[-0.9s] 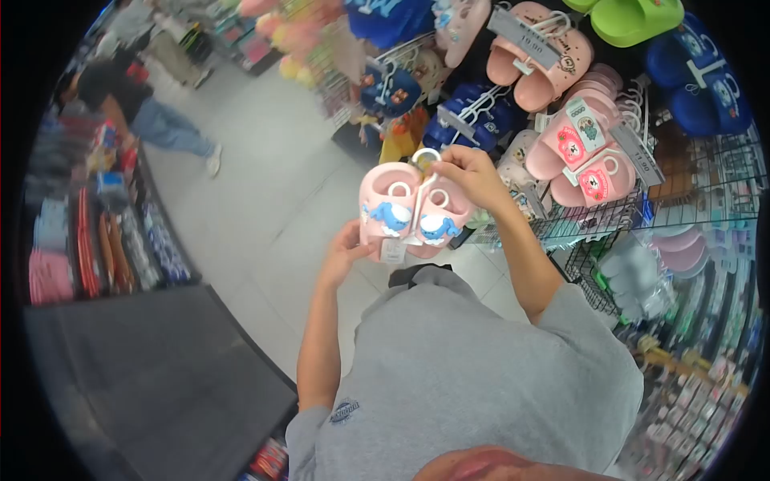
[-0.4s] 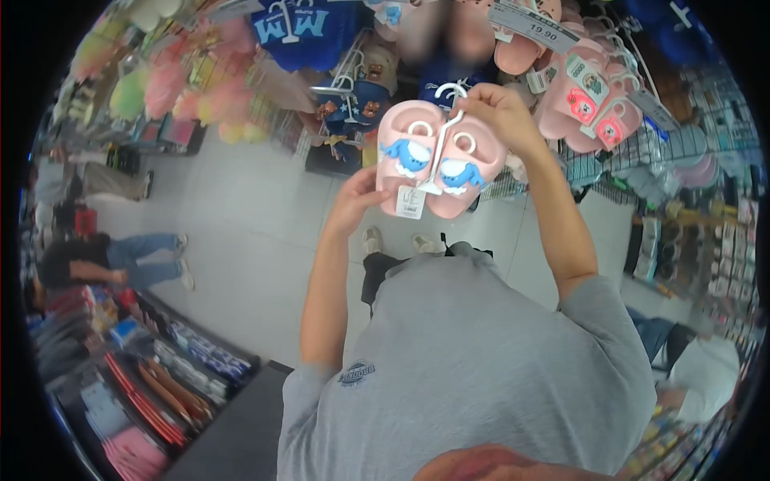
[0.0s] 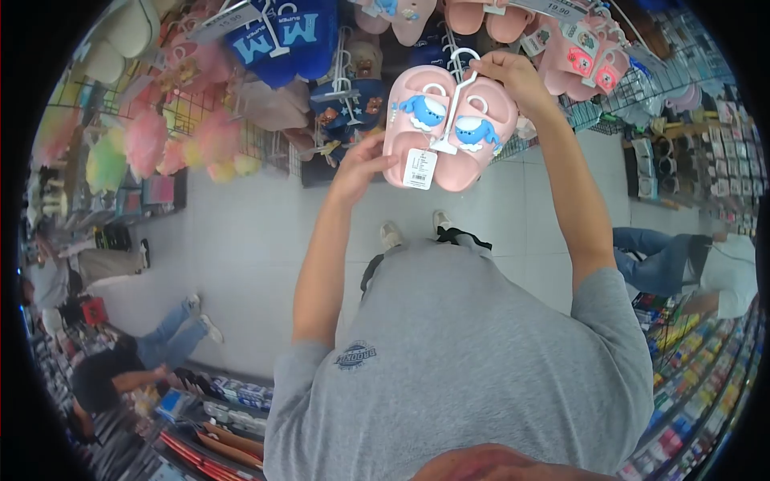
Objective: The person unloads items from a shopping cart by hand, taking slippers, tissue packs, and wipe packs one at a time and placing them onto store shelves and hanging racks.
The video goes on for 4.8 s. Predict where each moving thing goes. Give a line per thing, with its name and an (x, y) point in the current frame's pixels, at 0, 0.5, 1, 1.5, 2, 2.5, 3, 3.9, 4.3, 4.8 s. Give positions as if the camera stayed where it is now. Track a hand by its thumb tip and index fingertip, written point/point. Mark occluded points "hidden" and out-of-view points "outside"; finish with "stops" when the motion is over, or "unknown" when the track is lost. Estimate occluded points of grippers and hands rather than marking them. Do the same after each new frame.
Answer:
pink slippers with blue cartoon decorations: (450, 129) (453, 136) (424, 66) (406, 41) (400, 40) (410, 41) stops
left hand: (397, 158)/(399, 135) (399, 163)/(404, 141) (371, 105)/(371, 79) (363, 74)/(362, 55) (371, 78)/(361, 68) (417, 198)/(416, 196) (480, 202)/(477, 207) (621, 162)/(615, 161) (619, 149)/(613, 149) (625, 117)/(617, 113)
right hand: (474, 64)/(474, 77) (471, 79)/(471, 89) (446, 15)/(444, 15) outside (424, 2)/outside (519, 217)/(522, 215) (558, 291)/(554, 293) (636, 241)/(633, 243) (655, 194)/(653, 196) (675, 101)/(672, 100)

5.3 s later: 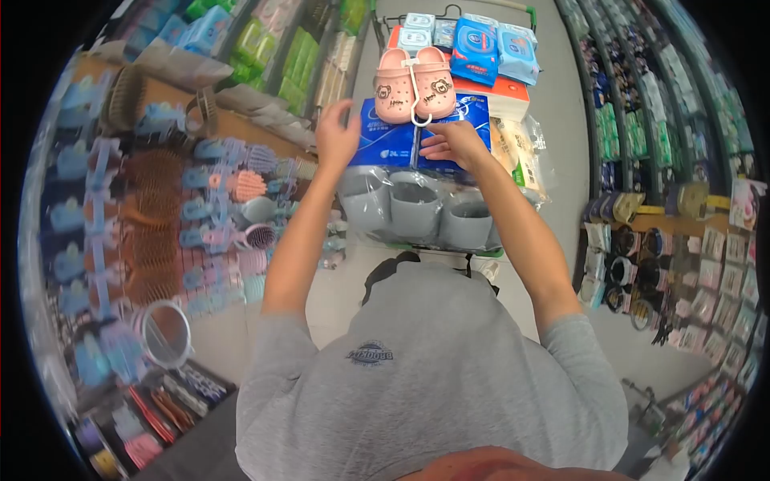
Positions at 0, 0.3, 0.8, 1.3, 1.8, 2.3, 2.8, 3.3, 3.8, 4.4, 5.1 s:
pink clogs with black bear print: (414, 85) (418, 88) (420, 95) (424, 71) (427, 112) (381, 275) (276, 348) (230, 371) (204, 356) (165, 290) (154, 264)
left hand: (356, 117)/(349, 103) (410, 70)/(405, 55) (432, 79)/(423, 65) (402, 43)/(407, 49) (354, 120)/(377, 106) (337, 340)/(351, 328) (268, 377)/(269, 363) (240, 404)/(238, 391) (204, 388)/(203, 378) (158, 322)/(157, 313) (147, 294)/(147, 285)
right hand: (430, 126)/(430, 133) (420, 121)/(419, 125) (419, 124)/(417, 127) (430, 72)/(435, 81) (381, 87)/(409, 78) (330, 343)/(338, 319) (226, 389)/(223, 371) (187, 398)/(190, 392) (164, 368)/(167, 363) (125, 295)/(129, 290) (112, 271)/(114, 264)

